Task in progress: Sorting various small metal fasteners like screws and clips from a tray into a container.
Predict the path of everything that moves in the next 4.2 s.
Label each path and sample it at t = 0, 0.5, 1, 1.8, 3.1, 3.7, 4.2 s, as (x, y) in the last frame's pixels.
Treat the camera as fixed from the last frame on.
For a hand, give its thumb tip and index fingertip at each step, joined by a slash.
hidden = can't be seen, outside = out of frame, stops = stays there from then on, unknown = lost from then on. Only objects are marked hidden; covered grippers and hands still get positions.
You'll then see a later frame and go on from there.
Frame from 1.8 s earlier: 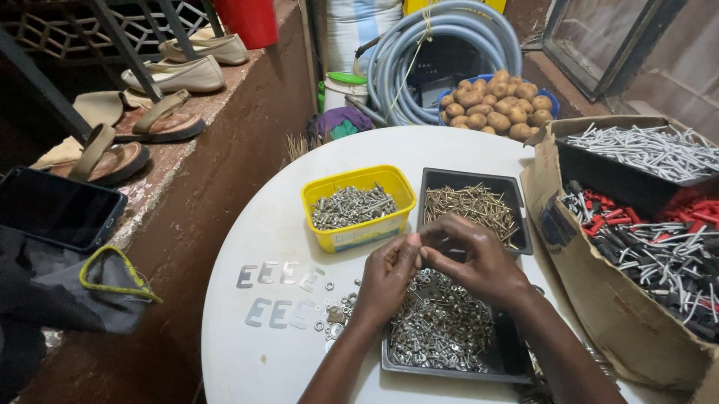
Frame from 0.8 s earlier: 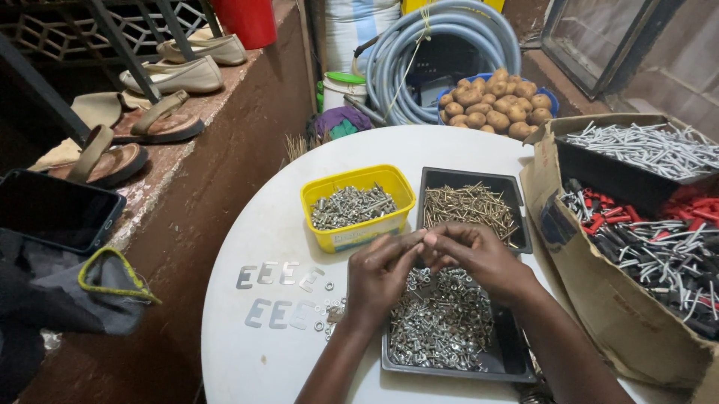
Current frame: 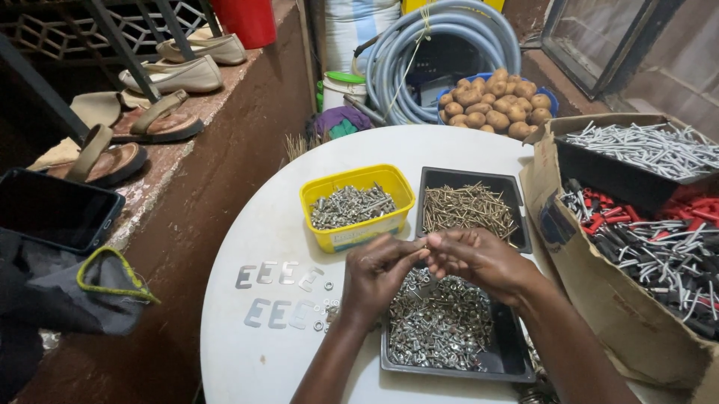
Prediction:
left hand: (427, 256)/(426, 245) (422, 254)/(425, 245) (422, 253)/(424, 244) (423, 251)/(424, 245) (424, 255)/(429, 242) (430, 258)/(424, 261) (411, 239)/(418, 259)
right hand: (439, 242)/(427, 249) (436, 242)/(427, 250) (436, 242)/(425, 248) (436, 242)/(420, 249) (434, 246)/(428, 235) (432, 250)/(424, 236) (419, 245)/(414, 241)

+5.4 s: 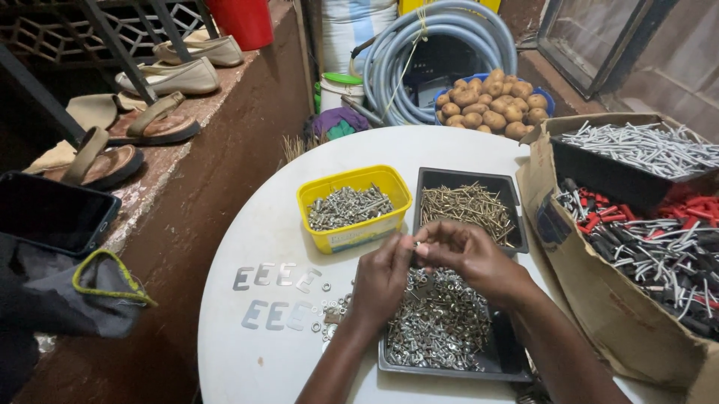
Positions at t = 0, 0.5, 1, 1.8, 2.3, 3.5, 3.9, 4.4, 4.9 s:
small silver bolt: (413, 246) (322, 231) (320, 217) hidden hidden hidden hidden hidden hidden
small silver nut: (418, 245) (355, 283) hidden hidden hidden hidden hidden hidden hidden
left hand: (412, 241)/(413, 260) (311, 227)/(316, 218) (302, 197)/(321, 191) (408, 264)/(413, 264) (410, 278)/(412, 274) (398, 245)/(394, 234) (416, 257)/(413, 241) (339, 214)/(336, 200) (351, 219)/(349, 203)
right hand: (419, 250)/(412, 243) (364, 296)/(368, 286) (395, 266)/(394, 258) (424, 283)/(428, 276) (421, 290)/(428, 280) (418, 285)/(416, 274) (406, 292)/(426, 278) (373, 270)/(373, 268) (359, 292)/(345, 283)

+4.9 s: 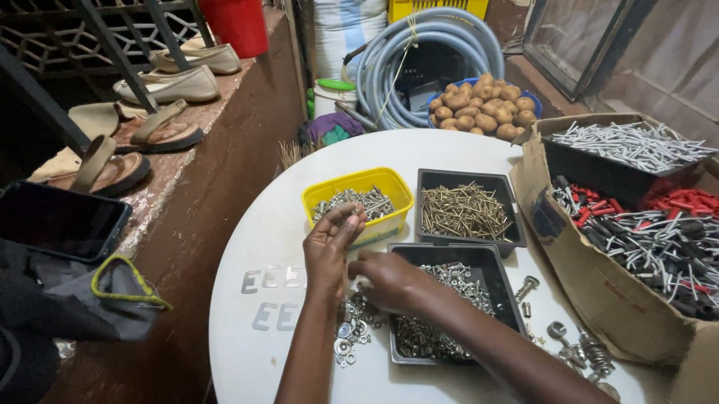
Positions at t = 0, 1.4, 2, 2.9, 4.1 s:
few small silver screws: hidden hidden hidden (391, 263) (416, 269)
left hand: (356, 219)/(353, 204) (411, 245)/(412, 235) (418, 277)/(425, 275) (392, 234)/(407, 236) (417, 248)/(435, 243)
right hand: (363, 291)/(349, 283) (432, 273)/(435, 267) (457, 256)/(451, 251) (445, 283)/(446, 271) (468, 303)/(471, 300)

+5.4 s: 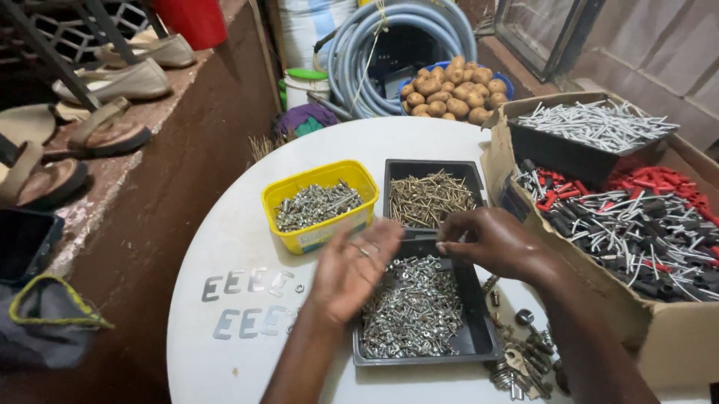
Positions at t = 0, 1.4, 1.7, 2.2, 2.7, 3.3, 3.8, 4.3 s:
left hand: (350, 219)/(381, 217) (415, 270)/(410, 271) (411, 269)/(405, 271) (406, 269)/(405, 269) stops
right hand: (443, 254)/(439, 251) (420, 266)/(418, 271) (418, 251)/(426, 281) (414, 256)/(413, 270) (417, 253)/(412, 267) (415, 253)/(412, 269) (416, 250)/(411, 262) (416, 249)/(413, 268)

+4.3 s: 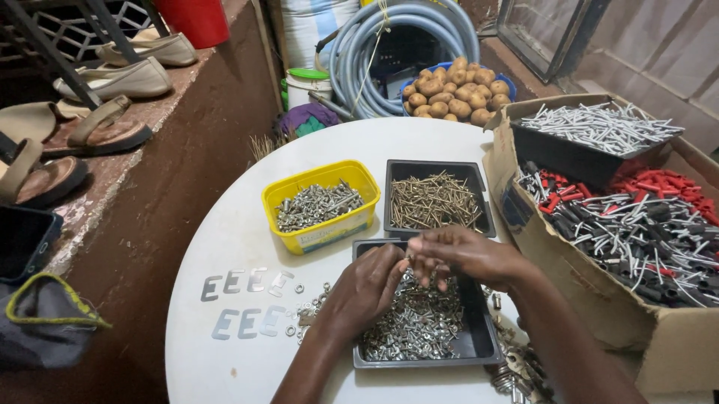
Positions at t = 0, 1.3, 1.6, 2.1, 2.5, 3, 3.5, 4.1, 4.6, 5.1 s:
left hand: (405, 269)/(401, 268) (404, 267)/(400, 270) (403, 269)/(400, 269) (403, 269)/(401, 268) (399, 261)/(401, 264) (398, 264)/(396, 265) (268, 225)/(285, 229) (303, 212)/(300, 207) (312, 213)/(304, 201) (405, 265)/(401, 255)
right hand: (416, 248)/(413, 267) (407, 251)/(415, 277) (410, 254)/(417, 274) (413, 257)/(405, 261) (414, 256)/(403, 251) (410, 251)/(408, 258) (378, 281)/(372, 281) (349, 276)/(341, 276) (433, 260)/(425, 260) (419, 262)/(419, 252)

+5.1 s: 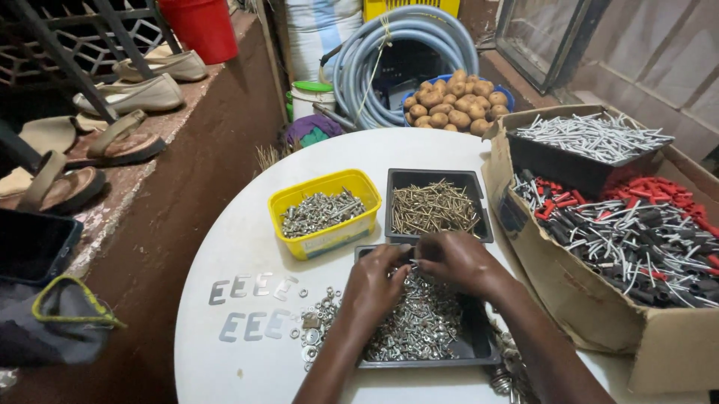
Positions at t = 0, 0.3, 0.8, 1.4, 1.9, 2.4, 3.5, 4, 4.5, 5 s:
small silver bolt with nut: (413, 261) (411, 257) (408, 250) (401, 250) hidden hidden (398, 254) stops
left hand: (407, 271)/(403, 261) (411, 263)/(411, 260) (408, 257)/(406, 250) (400, 253)/(399, 264) (397, 249)/(401, 261) (397, 251)/(395, 263) (392, 250)/(394, 265) stops
right hand: (421, 268)/(421, 259) (415, 261)/(415, 253) (411, 237)/(415, 263) (408, 242)/(406, 263) (404, 248)/(404, 262) (401, 242)/(401, 265) (404, 254)/(399, 253) (402, 246)/(397, 263) (404, 239)/(397, 264) (404, 250)/(397, 264)

